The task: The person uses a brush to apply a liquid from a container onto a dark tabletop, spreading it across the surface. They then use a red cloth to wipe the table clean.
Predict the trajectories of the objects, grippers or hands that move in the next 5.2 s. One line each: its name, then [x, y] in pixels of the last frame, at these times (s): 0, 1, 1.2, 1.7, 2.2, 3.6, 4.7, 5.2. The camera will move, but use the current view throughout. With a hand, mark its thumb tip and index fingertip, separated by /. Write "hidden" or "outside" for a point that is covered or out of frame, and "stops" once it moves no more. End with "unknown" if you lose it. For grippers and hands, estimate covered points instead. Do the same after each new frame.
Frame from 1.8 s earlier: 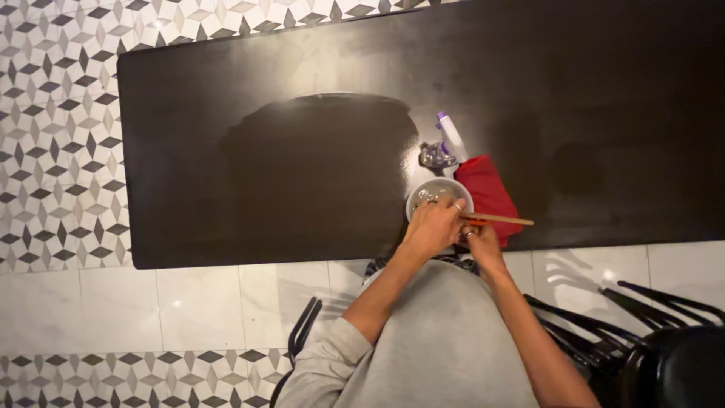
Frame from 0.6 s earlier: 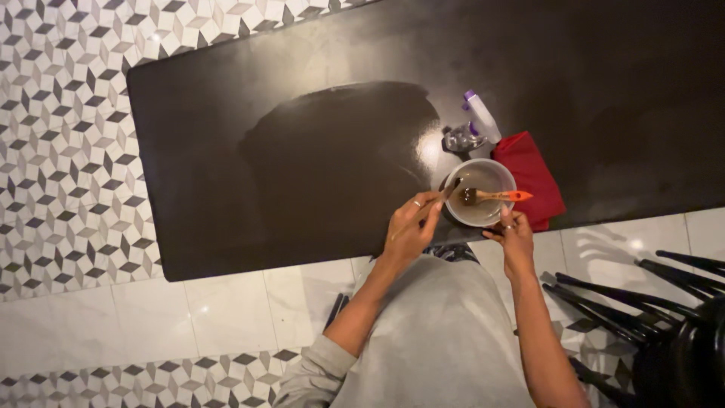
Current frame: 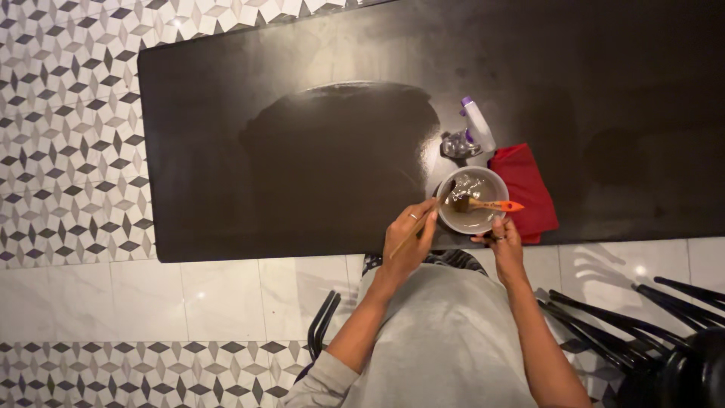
wooden-handled paintbrush: [418, 224] [399, 134] [401, 165] [397, 265] [384, 165] [232, 163] [242, 249] [236, 300]
left hand: [433, 214]/[433, 201] [402, 130]/[403, 124] [403, 161]/[407, 157] [407, 261]/[409, 256] [391, 158]/[389, 147] [234, 154]/[235, 146] [247, 245]/[245, 229] [244, 285]/[246, 275]
right hand: [498, 218]/[489, 223] [499, 222]/[488, 224] [499, 223]/[490, 227] [499, 220]/[484, 218] [500, 221]/[488, 239] [457, 228]/[456, 215] [459, 227]/[463, 215] [458, 228]/[466, 214]

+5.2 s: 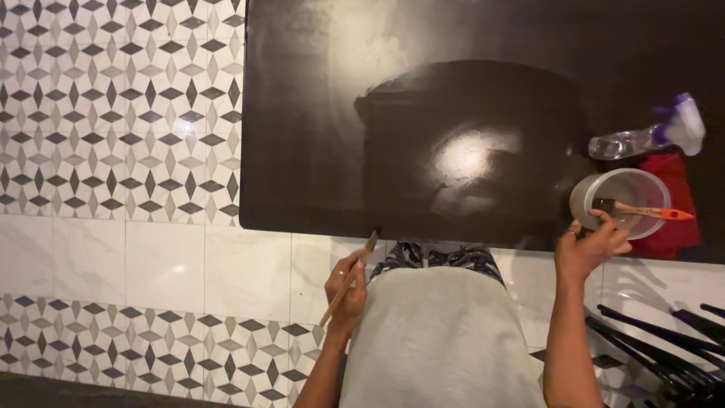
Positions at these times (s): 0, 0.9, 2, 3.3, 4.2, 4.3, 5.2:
wooden-handled paintbrush: [350, 278] [583, 212] [548, 216] [374, 147] [376, 140] [375, 137] [401, 139]
left hand: [360, 263]/[360, 252] [602, 207]/[602, 194] [552, 216]/[553, 204] [377, 143]/[373, 129] [380, 133]/[378, 120] [378, 131]/[375, 118] [406, 136]/[402, 122]
right hand: [576, 229]/[593, 216] [565, 254]/[571, 228] [586, 253]/[573, 230] [580, 206]/[606, 187] [578, 206]/[601, 187] [577, 207]/[601, 187] [571, 207]/[596, 186]

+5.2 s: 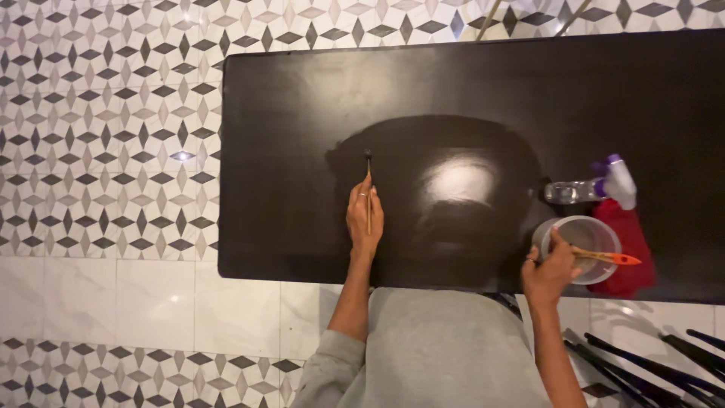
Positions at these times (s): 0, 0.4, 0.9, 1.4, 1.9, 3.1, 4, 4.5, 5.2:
wooden-handled paintbrush: [368, 192] [427, 194] [411, 190] [340, 207] [369, 217] [353, 212] [412, 224] [430, 217] [345, 228]
left hand: [373, 189]/[369, 175] [432, 188]/[429, 170] [414, 188]/[411, 177] [343, 203]/[338, 191] [373, 213]/[371, 197] [358, 208]/[354, 196] [416, 220]/[415, 202] [434, 218]/[435, 203] [351, 227]/[347, 212]

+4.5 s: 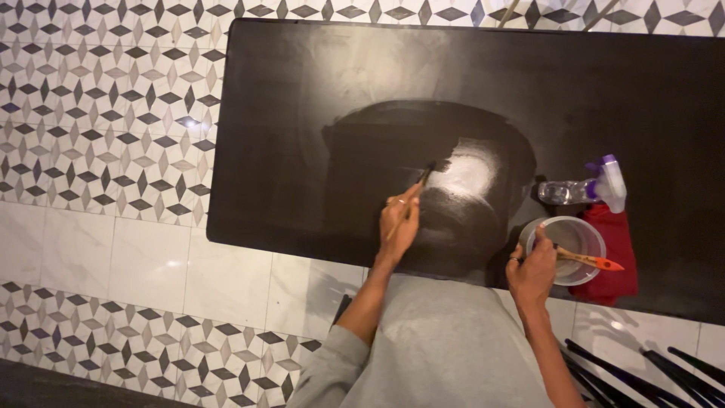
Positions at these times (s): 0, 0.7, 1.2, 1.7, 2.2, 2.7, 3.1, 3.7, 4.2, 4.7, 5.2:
wooden-handled paintbrush: [411, 198] [326, 201] [341, 217] [420, 217] [384, 219] [326, 222] [346, 224] [420, 226] [355, 227] [347, 236] [413, 242]
left hand: [415, 199]/[417, 184] [331, 202]/[330, 186] [346, 213]/[345, 196] [423, 217]/[425, 199] [390, 214]/[389, 201] [330, 218]/[327, 204] [350, 222]/[348, 205] [424, 226]/[425, 210] [360, 225]/[358, 209] [351, 235]/[347, 218] [417, 239]/[417, 222]

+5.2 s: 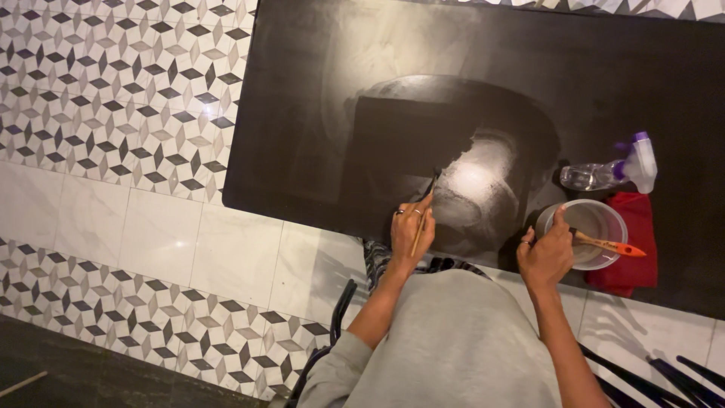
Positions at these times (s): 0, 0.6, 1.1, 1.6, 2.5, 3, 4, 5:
wooden-handled paintbrush: [424, 213] [346, 206] [395, 221] [357, 213] [350, 226] [348, 268] [348, 273] [357, 245]
left hand: [428, 210]/[429, 194] [350, 204]/[347, 191] [400, 216]/[399, 198] [363, 211]/[361, 196] [355, 223]/[352, 208] [353, 265]/[347, 251] [353, 270]/[349, 254] [362, 242]/[359, 226]
right hand: [531, 230]/[564, 207] [531, 229]/[564, 205] [531, 227]/[564, 204] [532, 228]/[566, 204] [533, 230]/[566, 205] [535, 228]/[569, 204] [538, 231]/[573, 209] [546, 233]/[586, 209]

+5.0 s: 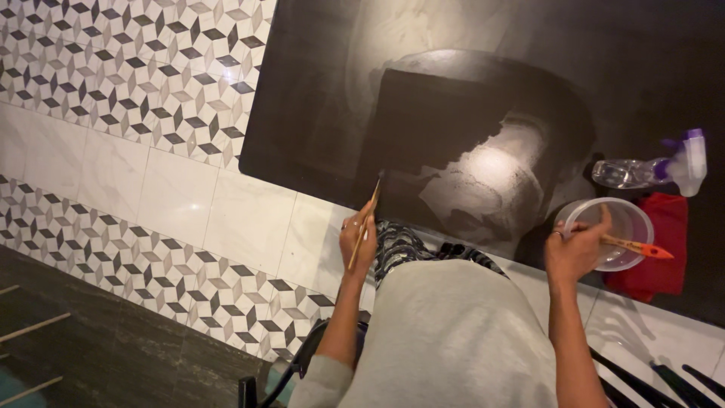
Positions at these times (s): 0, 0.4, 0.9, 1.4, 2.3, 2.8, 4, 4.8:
wooden-handled paintbrush: [366, 221] [363, 261] [384, 204] [367, 250] [382, 223] [385, 227] [394, 211] [379, 198]
left hand: [371, 219]/[369, 202] [367, 258]/[365, 241] [389, 203]/[389, 186] [373, 250]/[372, 233] [387, 220]/[391, 201] [389, 225]/[391, 207] [399, 211]/[401, 200] [383, 197]/[384, 184]
right hand: [562, 226]/[609, 205] [561, 229]/[602, 208] [560, 230]/[606, 206] [464, 242]/[458, 228] [450, 249]/[459, 246] [449, 240]/[462, 240] [438, 233]/[459, 234] [441, 233]/[460, 234]

